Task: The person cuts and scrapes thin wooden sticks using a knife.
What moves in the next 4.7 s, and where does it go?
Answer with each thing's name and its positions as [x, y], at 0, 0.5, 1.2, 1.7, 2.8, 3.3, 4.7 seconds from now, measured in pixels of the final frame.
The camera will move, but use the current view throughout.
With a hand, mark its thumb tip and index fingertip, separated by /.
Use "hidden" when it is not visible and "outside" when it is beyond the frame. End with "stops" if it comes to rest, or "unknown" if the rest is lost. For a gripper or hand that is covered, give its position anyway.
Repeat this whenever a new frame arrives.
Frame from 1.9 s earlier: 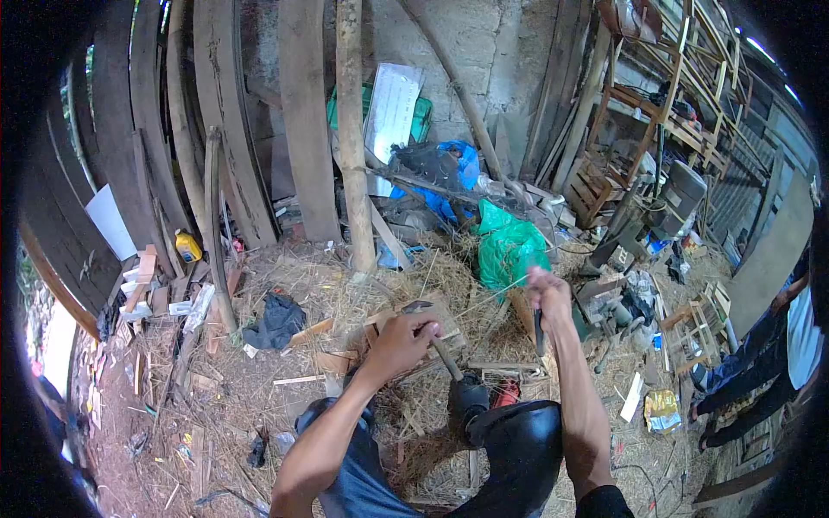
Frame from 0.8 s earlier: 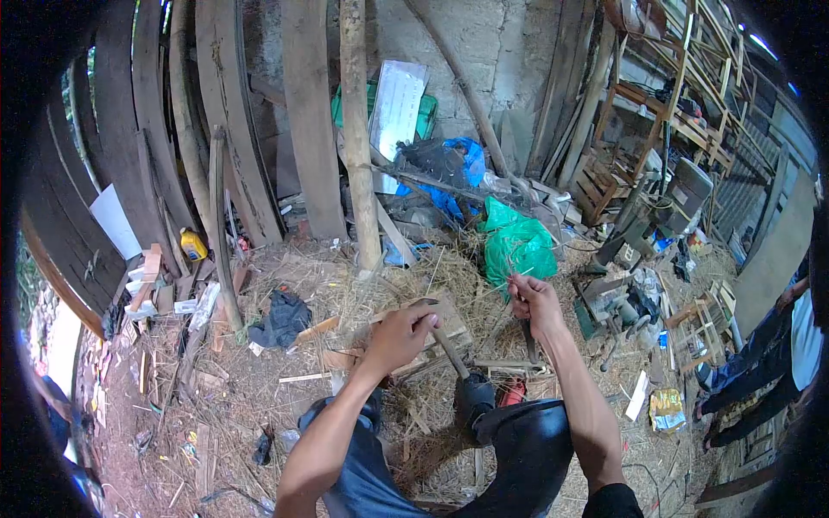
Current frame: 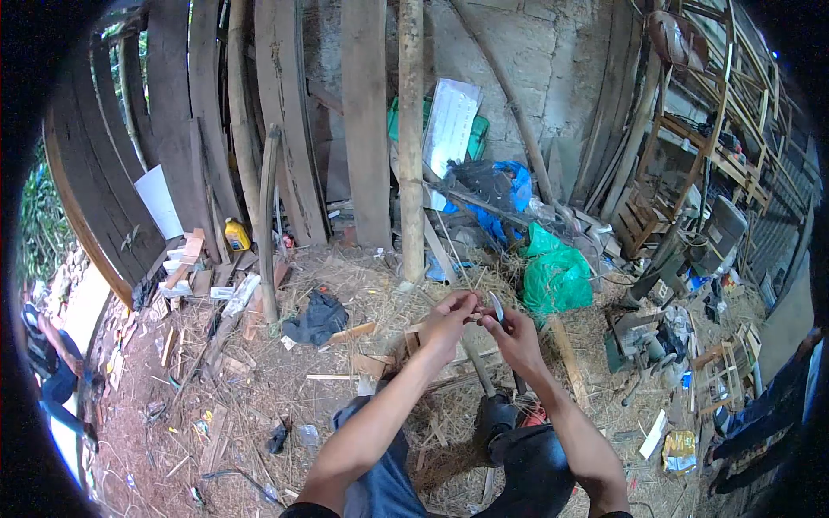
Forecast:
knife with dark handle: [505, 330] [529, 333] [534, 310] [512, 326] [517, 339] [556, 337] [528, 340]
thin wooden stick: [456, 256] [454, 281] [483, 263] [491, 310] [529, 297] [522, 307] [507, 308]
left hand: [471, 297]/[477, 293] [434, 279]/[430, 269] [461, 302]/[462, 301] [481, 316]/[480, 311] [487, 324]/[494, 312] [482, 328]/[481, 325] [478, 316]/[478, 315]
right hand: [485, 321]/[486, 316] [511, 326]/[512, 328] [535, 298]/[527, 301] [504, 303]/[495, 304] [511, 307]/[504, 314] [545, 295]/[540, 302] [518, 305]/[512, 299]

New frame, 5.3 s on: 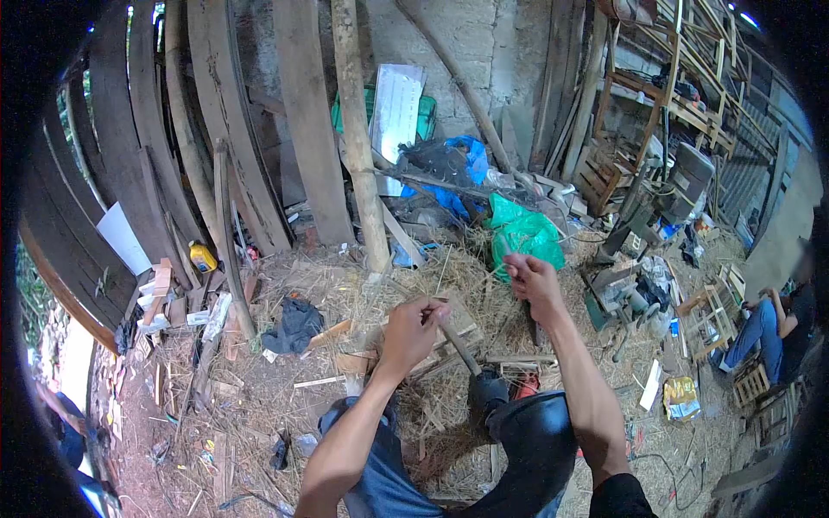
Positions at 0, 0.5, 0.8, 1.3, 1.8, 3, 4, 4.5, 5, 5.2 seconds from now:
knife with dark handle: [530, 300] [499, 315] [480, 315] [485, 322] [500, 320] [547, 300] [492, 319] [538, 305] [505, 313] [515, 305]
right hand: [514, 256]/[506, 262] [485, 275]/[476, 281] [468, 291]/[460, 299] [473, 294]/[470, 306] [488, 285]/[486, 296] [552, 251]/[545, 250] [476, 286]/[465, 288] [534, 260]/[526, 257] [494, 270]/[487, 282] [505, 264]/[497, 271]

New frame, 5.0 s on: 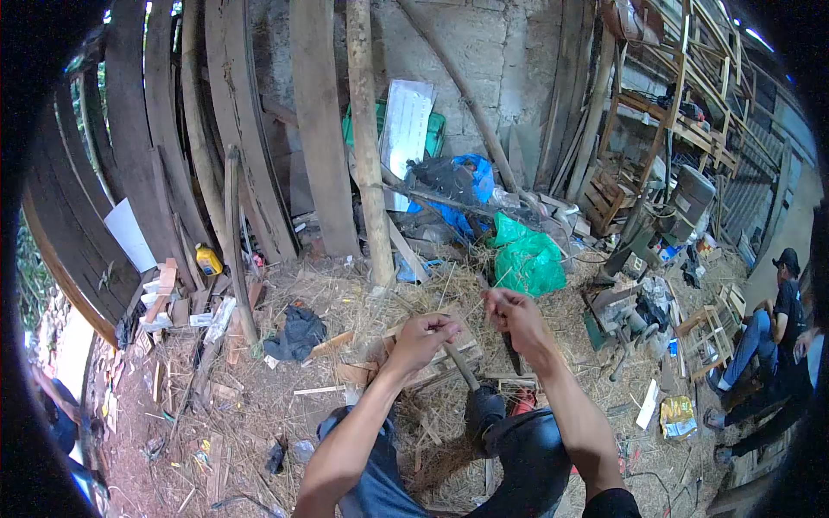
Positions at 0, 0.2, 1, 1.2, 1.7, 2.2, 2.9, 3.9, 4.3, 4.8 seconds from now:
knife with dark handle: [504, 330] [514, 323] [507, 321] [540, 326] [509, 310] [496, 323] [505, 331] [529, 331] [488, 339] [507, 336]
thin wooden stick: [492, 302] [490, 301] [488, 302] [480, 305] [470, 304] [471, 318] [482, 312] [491, 309] [482, 299] [486, 312]
left hand: [454, 327]/[455, 329] [459, 331]/[460, 333] [456, 327]/[453, 323] [439, 327]/[438, 323] [436, 325]/[435, 320] [449, 329]/[445, 324] [463, 321]/[463, 314] [463, 331]/[457, 328] [455, 317]/[453, 313] [461, 326]/[459, 325]
right hand: [495, 290]/[488, 301] [506, 284]/[498, 290] [500, 288]/[493, 297] [538, 280]/[530, 286] [503, 308]/[501, 293] [484, 321]/[490, 317] [500, 296]/[493, 297] [519, 282]/[514, 295] [479, 305]/[470, 304] [493, 299]/[489, 309]

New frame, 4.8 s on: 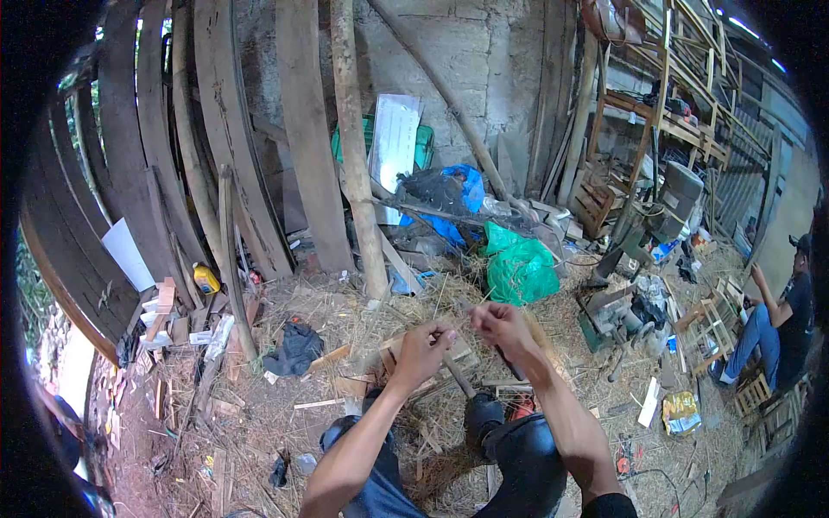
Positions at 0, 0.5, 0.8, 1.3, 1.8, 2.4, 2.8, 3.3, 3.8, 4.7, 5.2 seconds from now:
knife with dark handle: [495, 343] [476, 345] [491, 332] [484, 345] [508, 343] [505, 338] [490, 342] [512, 337] [481, 350] [500, 342] [508, 329]
left hand: [449, 335]/[448, 334] [445, 333]/[447, 334] [427, 320]/[434, 324] [446, 333]/[447, 335] [436, 331]/[435, 330] [455, 334]/[452, 332] [444, 333]/[442, 335] [448, 340]/[445, 337] [448, 336]/[447, 336] [450, 341]/[446, 339] [464, 336]/[460, 337]
right hand: [479, 308]/[476, 318] [465, 312]/[454, 310] [484, 301]/[479, 295] [467, 318]/[462, 328] [502, 301]/[492, 301] [484, 305]/[484, 319] [476, 316]/[469, 319] [499, 294]/[495, 302] [463, 319]/[458, 330] [484, 307]/[483, 321] [492, 299]/[489, 308]

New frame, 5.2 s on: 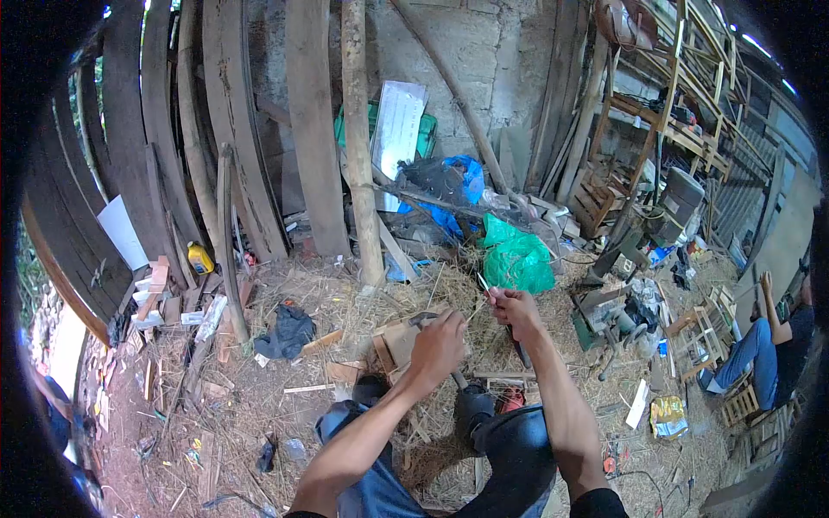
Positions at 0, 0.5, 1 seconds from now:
left hand: [463, 325]/[458, 325] [451, 326]/[447, 322] [442, 318]/[440, 318]
right hand: [492, 289]/[488, 297] [487, 288]/[486, 298] [520, 286]/[512, 286]

